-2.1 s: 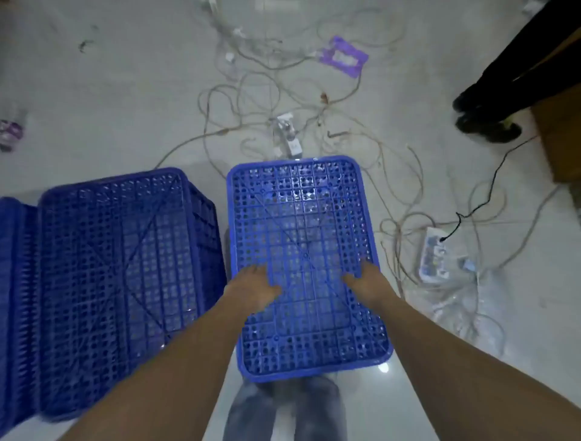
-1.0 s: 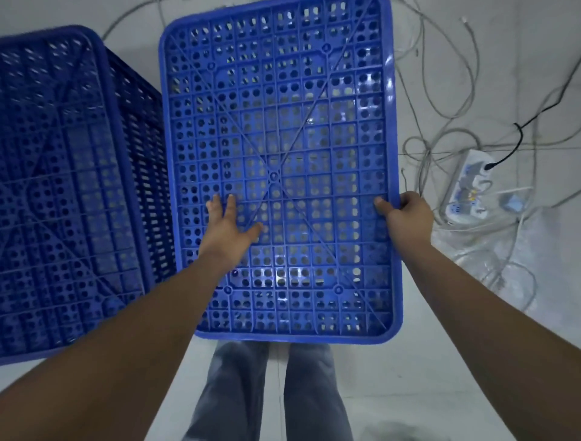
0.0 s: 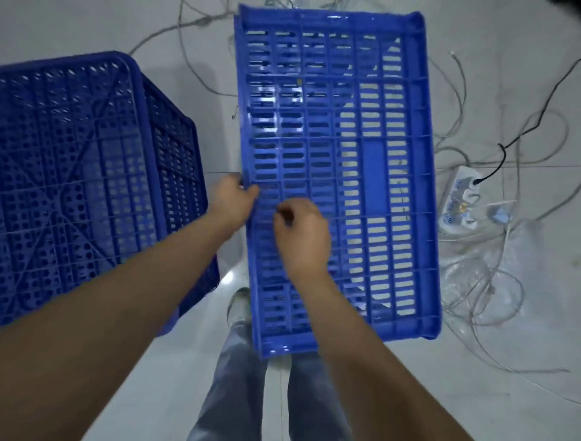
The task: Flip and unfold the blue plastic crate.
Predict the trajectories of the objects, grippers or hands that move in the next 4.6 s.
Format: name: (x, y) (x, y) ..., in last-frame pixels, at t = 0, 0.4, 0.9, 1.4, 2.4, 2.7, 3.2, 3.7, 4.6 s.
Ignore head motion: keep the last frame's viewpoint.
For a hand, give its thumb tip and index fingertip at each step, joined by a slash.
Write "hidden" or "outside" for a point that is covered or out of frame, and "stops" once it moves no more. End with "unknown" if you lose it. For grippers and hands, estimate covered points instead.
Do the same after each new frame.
blue perforated plastic crate: (338, 180) (318, 181) (320, 181) (308, 187) (336, 188) (336, 191) (340, 192) (340, 193) (324, 195)
left hand: (255, 184)/(256, 195) (239, 189)/(235, 190) (233, 204)/(240, 198) (218, 209)/(201, 191) (278, 202)/(263, 169) (259, 207)/(257, 189) (253, 200)/(256, 167) (239, 184)/(252, 171) (243, 249)/(246, 237)
right hand: (279, 211)/(281, 207) (387, 201)/(412, 198) (389, 194)/(397, 209) (377, 205)/(385, 224) (272, 226)/(280, 222) (250, 237)/(262, 223) (254, 267)/(274, 248) (260, 290)/(273, 259) (312, 301)/(322, 299)

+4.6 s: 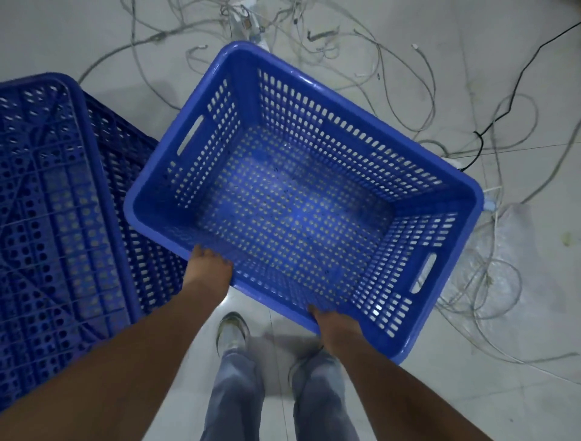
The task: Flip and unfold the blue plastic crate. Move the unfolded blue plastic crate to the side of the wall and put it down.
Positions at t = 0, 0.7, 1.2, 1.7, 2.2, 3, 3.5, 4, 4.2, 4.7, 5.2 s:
blue perforated plastic crate: (302, 205) (295, 228) (295, 229) (297, 231) (296, 232) (319, 249) hidden hidden hidden hidden hidden
left hand: (219, 275)/(222, 260) (266, 333)/(263, 322) (274, 322)/(260, 310) (168, 246)/(127, 235) (164, 235)/(140, 235) (84, 201)/(78, 214) unknown
right hand: (303, 323)/(315, 317) (381, 323)/(360, 302) (353, 324)/(360, 304) (416, 199)/(422, 202) (423, 194)/(433, 196) (548, 176)/(545, 195) unknown

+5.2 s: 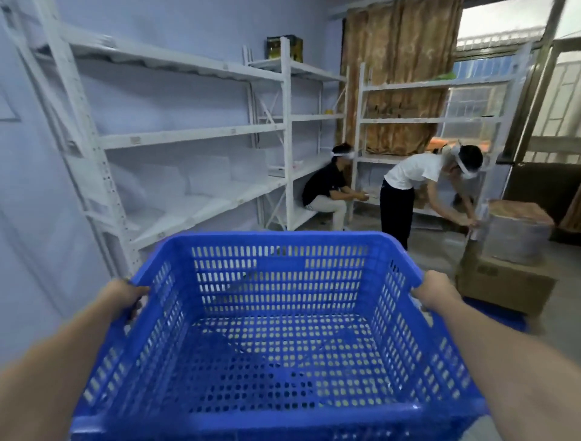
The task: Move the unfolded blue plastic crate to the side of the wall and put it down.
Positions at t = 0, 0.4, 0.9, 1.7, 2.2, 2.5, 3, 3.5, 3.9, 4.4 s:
blue perforated plastic crate: (280, 338) (185, 376) outside outside outside outside outside outside outside outside
left hand: (146, 294)/(136, 303) outside outside outside outside outside outside outside outside outside
right hand: (417, 292)/(423, 297) (315, 275)/(319, 277) (166, 268)/(170, 269) (22, 259)/(20, 260) outside outside outside outside outside outside

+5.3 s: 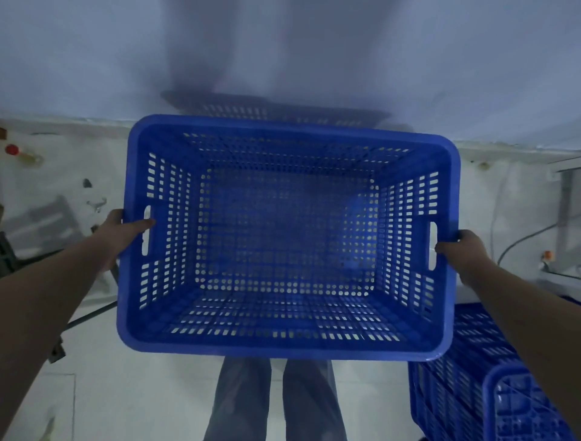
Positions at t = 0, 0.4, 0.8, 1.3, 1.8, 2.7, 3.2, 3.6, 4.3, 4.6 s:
blue perforated plastic crate: (289, 236) (292, 226) (292, 213) (289, 208) (292, 226) hidden hidden hidden hidden hidden
left hand: (155, 218)/(136, 215) (169, 209)/(148, 205) (169, 190)/(147, 191) (174, 185)/(147, 180) (221, 212)/(219, 186) unknown
right hand: (437, 248)/(446, 240) (421, 234)/(437, 227) (422, 217)/(435, 207) (415, 207)/(438, 203) (402, 235)/(413, 214) unknown

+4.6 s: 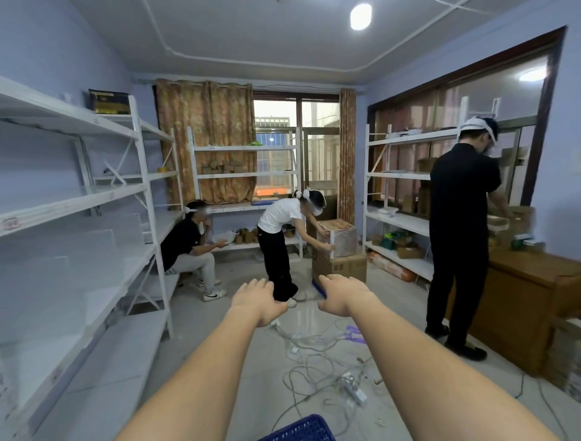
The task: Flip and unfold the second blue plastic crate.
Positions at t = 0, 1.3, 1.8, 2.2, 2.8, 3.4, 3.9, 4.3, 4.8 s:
darker blue perforated plastic crate: (301, 431) (301, 431) (301, 431) outside (324, 429) outside outside outside (344, 436)
left hand: (286, 301)/(269, 285) (308, 439)/(289, 429) outside outside outside outside outside outside outside
right hand: (318, 300)/(322, 279) (333, 428)/(335, 411) outside outside outside outside outside outside outside

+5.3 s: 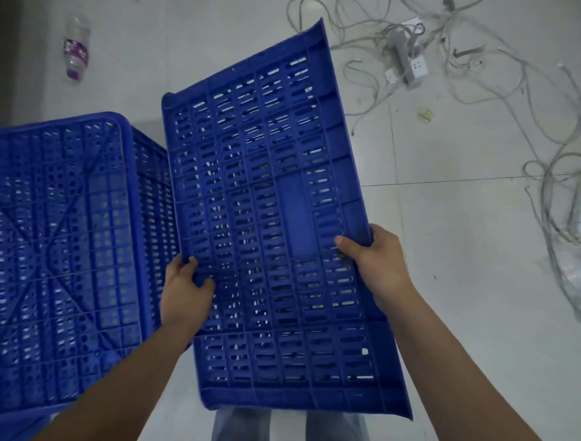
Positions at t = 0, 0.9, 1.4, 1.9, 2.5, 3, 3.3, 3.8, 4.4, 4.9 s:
darker blue perforated plastic crate: (277, 236) (269, 220) (294, 214) (307, 208) (287, 216) (282, 262) (276, 273) (268, 275) (276, 257) (321, 257)
left hand: (207, 276)/(189, 257) (263, 228)/(255, 228) (235, 234)/(231, 198) (232, 246)/(248, 226) (246, 307)/(256, 287) (271, 362)/(280, 349) (238, 332)/(242, 322) (165, 302)/(153, 288) (165, 294)/(155, 273) (186, 269)/(178, 269)
right hand: (336, 236)/(341, 233) (260, 275)/(270, 267) (268, 312)/(278, 277) (285, 322)/(285, 284) (343, 326)/(320, 301) (370, 354)/(345, 331) (361, 336)/(358, 329) (424, 264)/(440, 244) (437, 250)/(447, 242) (458, 255)/(465, 244)

